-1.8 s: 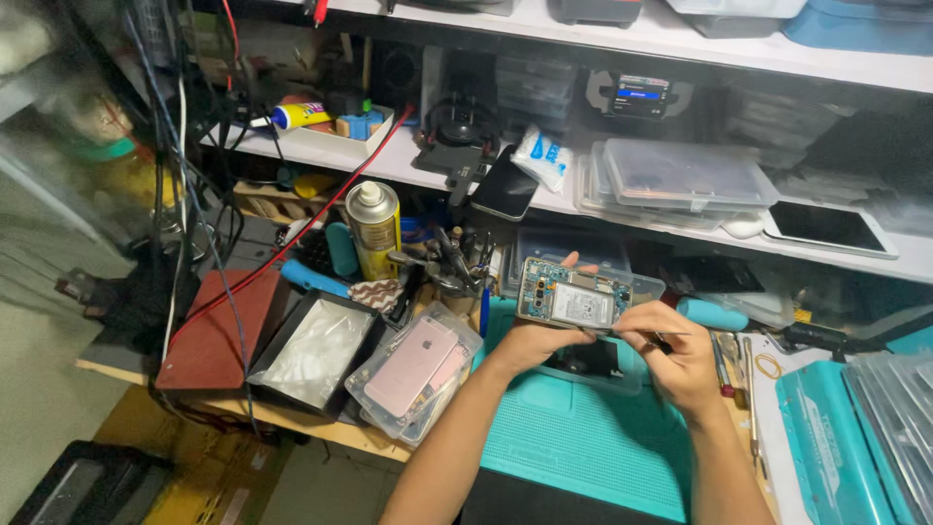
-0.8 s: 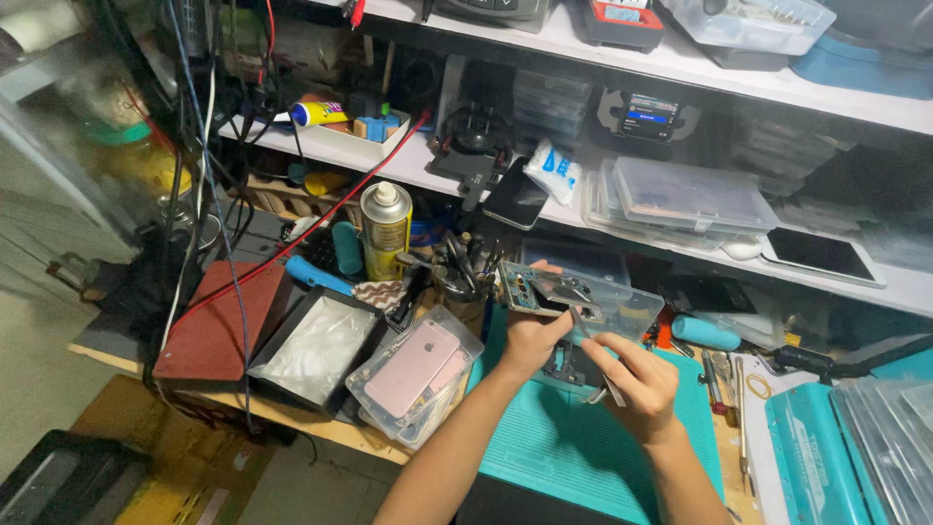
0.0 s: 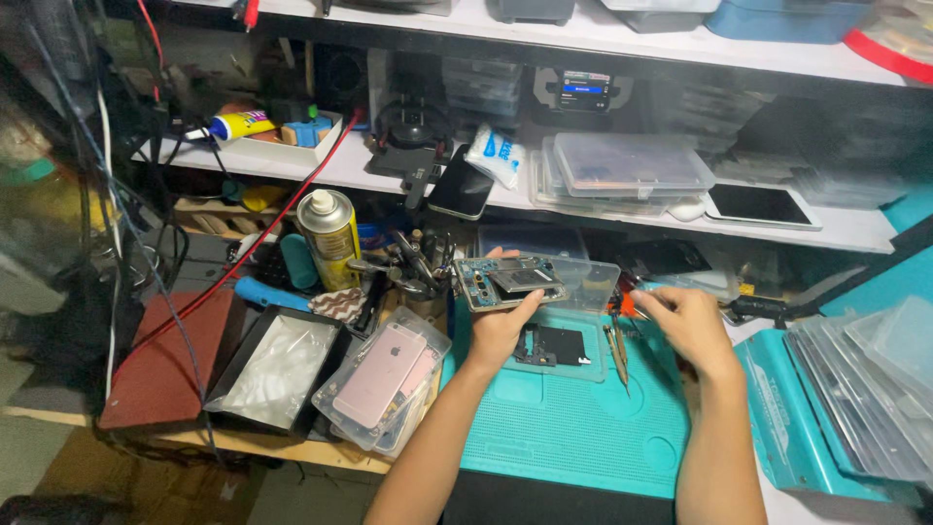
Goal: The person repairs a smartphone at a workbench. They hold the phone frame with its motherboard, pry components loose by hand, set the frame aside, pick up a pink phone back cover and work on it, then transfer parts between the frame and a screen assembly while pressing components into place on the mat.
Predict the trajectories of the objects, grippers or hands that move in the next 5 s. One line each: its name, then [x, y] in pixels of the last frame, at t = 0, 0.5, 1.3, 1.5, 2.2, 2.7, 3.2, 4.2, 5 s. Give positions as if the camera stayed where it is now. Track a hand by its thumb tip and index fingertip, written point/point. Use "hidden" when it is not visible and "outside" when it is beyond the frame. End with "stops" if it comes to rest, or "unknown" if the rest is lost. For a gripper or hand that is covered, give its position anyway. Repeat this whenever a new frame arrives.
smartphone frame with screen: [510, 281] [513, 280] [503, 282] [479, 279] [478, 279] [485, 278] [513, 282] stops
phone battery: [523, 277] [521, 276] [540, 278] [580, 275] [543, 320] [541, 331] stops
curved metal tweezers: [652, 298] [577, 295] [574, 293] [606, 297] [586, 326] [574, 343] [612, 274] [577, 294] [576, 296]
phone motherboard: [478, 280] [479, 280] [474, 277] [455, 276] [453, 276] [460, 271] [485, 266] stops
left hand: [538, 296]/[503, 250] [536, 291]/[499, 249] [537, 294]/[498, 251] [517, 284]/[471, 247] [514, 281]/[468, 246] [518, 282]/[474, 246] [522, 286]/[512, 247] [515, 283]/[511, 257] [516, 284]/[508, 258]
right hand: [637, 297]/[643, 297] [572, 307]/[568, 275] [592, 310]/[576, 283] [615, 302]/[601, 277] [598, 339]/[571, 317] [575, 356]/[565, 339] [611, 283]/[609, 272] [575, 304]/[571, 282] [572, 303]/[570, 285]

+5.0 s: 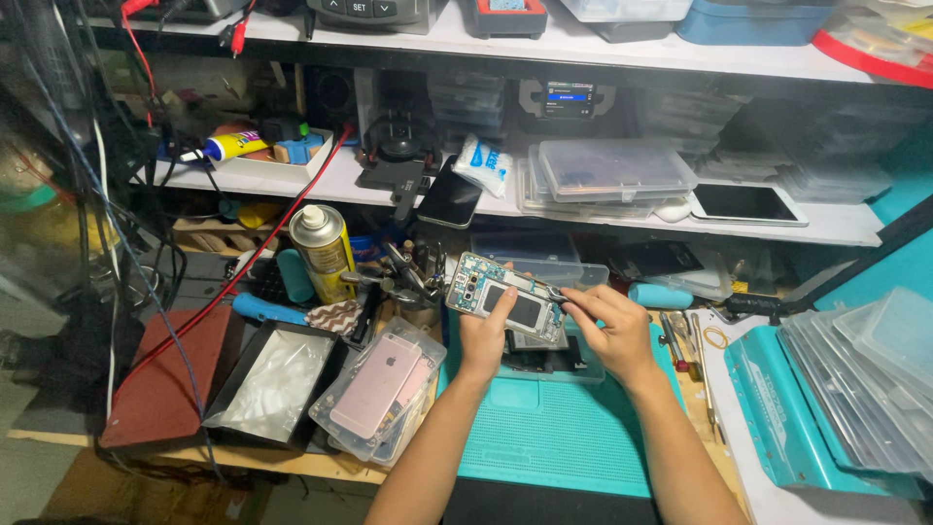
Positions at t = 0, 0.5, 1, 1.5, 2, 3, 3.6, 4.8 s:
smartphone frame with screen: [504, 295] [504, 296] [502, 297] [501, 298] [500, 300] [505, 302] [523, 309] [532, 319]
curved metal tweezers: [571, 300] [573, 303] [574, 308] [575, 310] [566, 308] [574, 299] [585, 300] [599, 291]
phone motherboard: [478, 277] [478, 277] [478, 276] [477, 278] [476, 286] [479, 282] [506, 280] [525, 285]
left hand: [512, 291]/[504, 265] [511, 289]/[506, 267] [507, 288]/[500, 278] [505, 287]/[497, 275] [506, 292]/[498, 287] [510, 292]/[503, 288] [531, 303]/[524, 291] [543, 308]/[542, 300]
right hand: [568, 307]/[565, 290] [567, 309]/[564, 292] [563, 307]/[564, 295] [563, 307]/[565, 296] [555, 313]/[555, 294] [553, 317]/[561, 290] [565, 314]/[561, 315] [577, 298]/[571, 284]

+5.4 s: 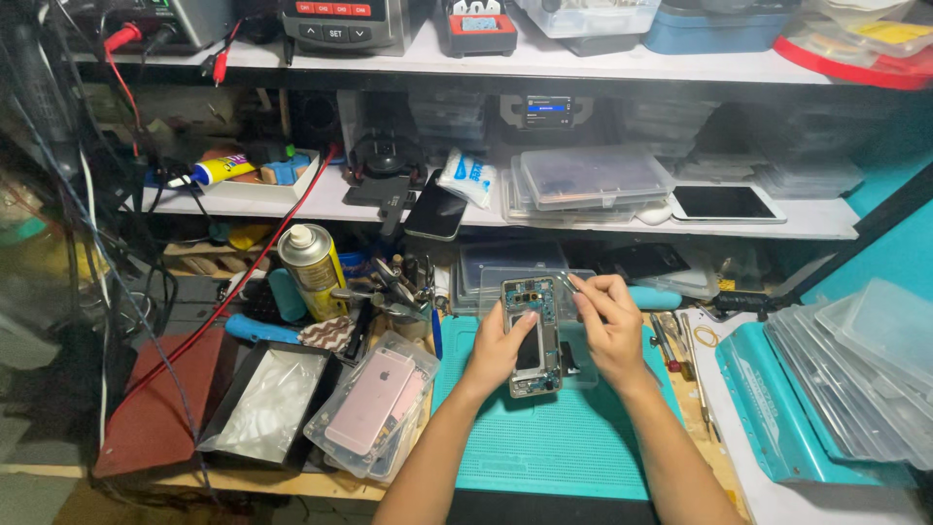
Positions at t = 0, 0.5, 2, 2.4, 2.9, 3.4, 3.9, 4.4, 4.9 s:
smartphone frame with screen: [531, 337] [529, 338] [511, 327] [515, 329] [510, 328] [483, 314] [446, 307] [442, 313] [514, 316]
curved metal tweezers: [579, 289] [573, 302] [584, 313] [557, 329] [554, 331] [612, 304] [560, 312] [569, 308] [579, 304]
phone motherboard: [532, 300] [531, 301] [508, 289] [519, 298] [525, 312] [585, 298] [527, 318] [506, 347] hidden
left hand: [532, 314]/[535, 300] [532, 316]/[533, 302] [509, 302]/[508, 293] [517, 313]/[511, 305] [513, 308]/[507, 303] [478, 297]/[473, 297] [443, 297]/[438, 296] [438, 302]/[434, 299] [511, 287]/[515, 278]
right hand: [577, 299]/[572, 279] [571, 303]/[570, 292] [556, 316]/[560, 304] [531, 332]/[547, 322] [530, 331]/[544, 327] [584, 296]/[588, 298] [553, 323]/[553, 304] [530, 347]/[531, 330] [557, 307]/[548, 299]

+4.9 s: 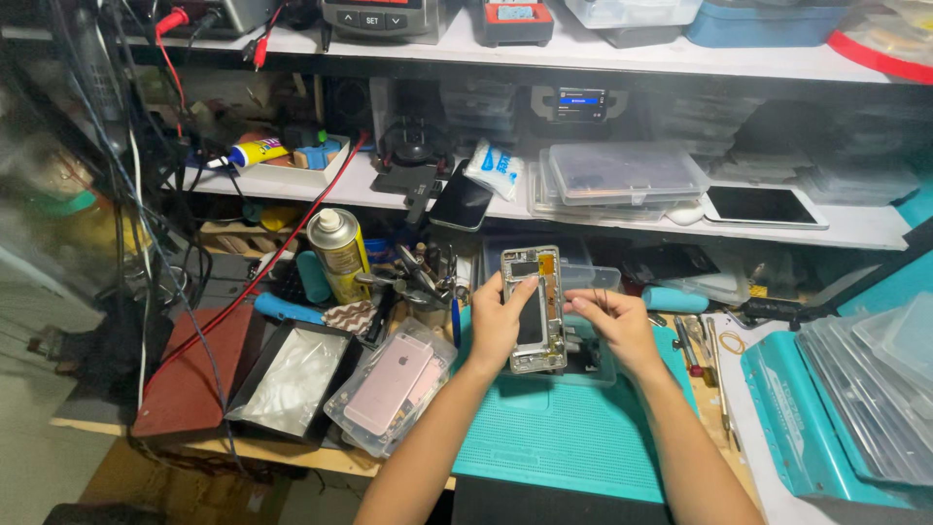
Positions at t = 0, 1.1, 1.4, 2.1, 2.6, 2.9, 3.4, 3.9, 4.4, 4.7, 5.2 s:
smartphone frame with screen: [534, 311] [556, 305] [542, 296] [537, 290] [518, 276] [497, 275] [500, 283] [500, 315] [484, 300] stops
curved metal tweezers: [601, 302] [622, 302] [603, 313] [601, 315] [601, 310] [574, 319] [574, 348] [567, 349] [572, 345] stops
left hand: [533, 281]/[537, 273] [533, 296]/[544, 282] [522, 288]/[529, 272] [516, 284]/[524, 265] [549, 308]/[554, 296] [534, 297]/[537, 284] [540, 302]/[539, 286] [539, 312]/[538, 295] [532, 307]/[524, 299] [539, 309]/[530, 300] [537, 306]/[532, 295]
right hand: [578, 304]/[569, 296] [589, 308]/[588, 307] [576, 322]/[574, 314] [574, 324]/[569, 317] [605, 296]/[581, 295] [577, 317]/[564, 315] [569, 314]/[554, 325] [562, 318]/[551, 326] [559, 316]/[546, 330] [561, 316]/[545, 330] [564, 314]/[548, 323]

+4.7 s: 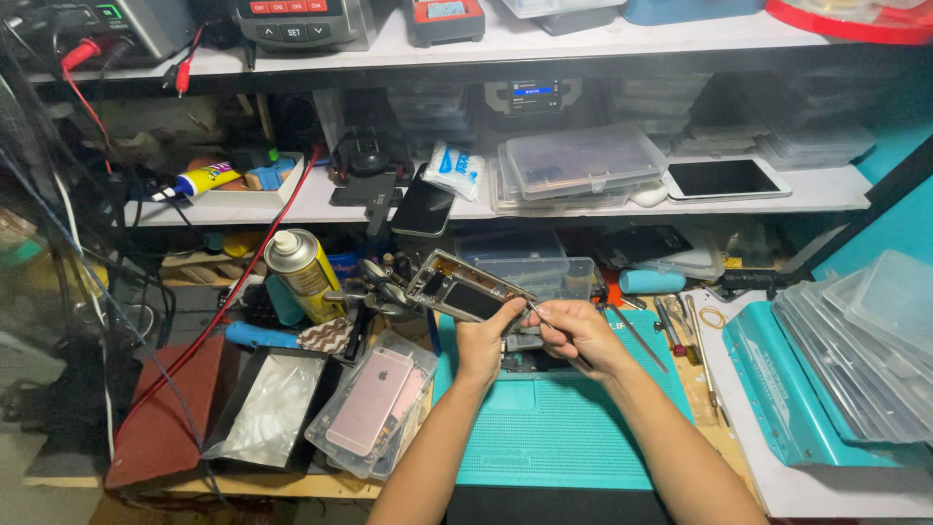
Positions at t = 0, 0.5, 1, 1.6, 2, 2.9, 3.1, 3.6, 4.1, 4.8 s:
smartphone frame with screen: [469, 293] [473, 300] [473, 308] [469, 294] [472, 293] [459, 295] [447, 299] [449, 293] [482, 286] [520, 294]
curved metal tweezers: [561, 335] [561, 336] [560, 337] [551, 327] [549, 325] [543, 306] [544, 330] [556, 341] [579, 287] [586, 299]
left hand: [521, 304]/[511, 296] [519, 301]/[512, 290] [519, 308]/[518, 296] [516, 298]/[509, 292] [516, 295]/[510, 292] [490, 287]/[486, 269] [471, 283]/[467, 266] [477, 282]/[471, 266] [505, 295]/[509, 280] [529, 301]/[530, 294]
right hand: [544, 308]/[530, 324] [547, 306]/[532, 317] [545, 306]/[535, 320] [542, 304]/[527, 320] [543, 305]/[530, 317] [554, 308]/[549, 324] [547, 340]/[559, 353] [550, 353]/[546, 347] [573, 290]/[562, 295] [561, 308]/[556, 305]

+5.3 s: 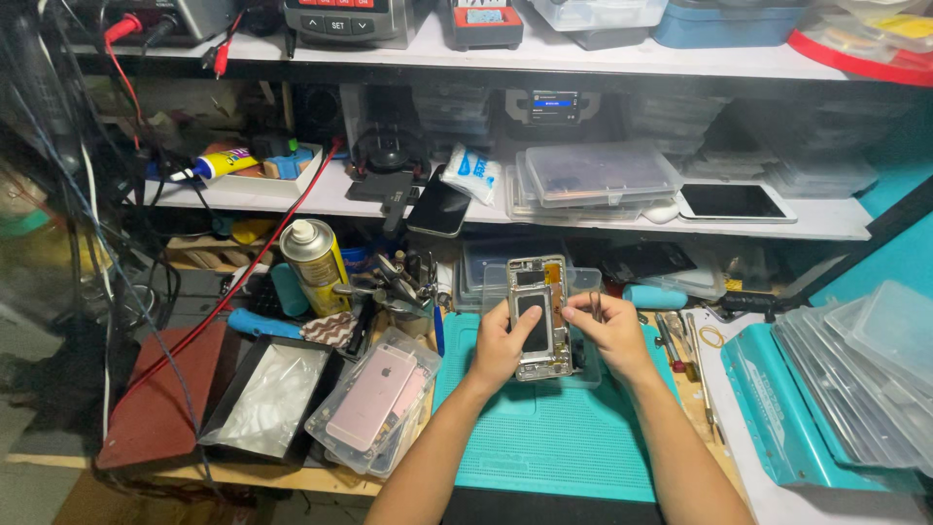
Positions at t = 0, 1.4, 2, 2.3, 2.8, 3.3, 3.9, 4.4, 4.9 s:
smartphone frame with screen: [539, 318] [526, 336] [514, 321] [535, 307] [554, 332] [544, 347] stops
curved metal tweezers: [596, 305] [582, 315] [608, 344] hidden hidden hidden hidden hidden hidden
clear plastic parts box with hinged lid: [550, 327] [550, 327] [550, 327] [550, 327] [550, 327] [550, 327] [550, 327] [546, 324] [538, 351]
left hand: [535, 312]/[544, 303] [503, 292]/[517, 288] [481, 284]/[493, 280] [465, 279]/[473, 261] [476, 326]/[468, 303] [479, 334]/[471, 311] [472, 334]/[469, 312] [473, 333]/[479, 318] [486, 327]/[487, 311]
right hand: [567, 311]/[564, 306] [552, 324]/[550, 321] [548, 308]/[513, 329] [571, 301]/[528, 311] [585, 367]/[573, 325] [584, 372]/[575, 335] [580, 373]/[573, 335] [597, 309]/[599, 288] [566, 360]/[567, 336]

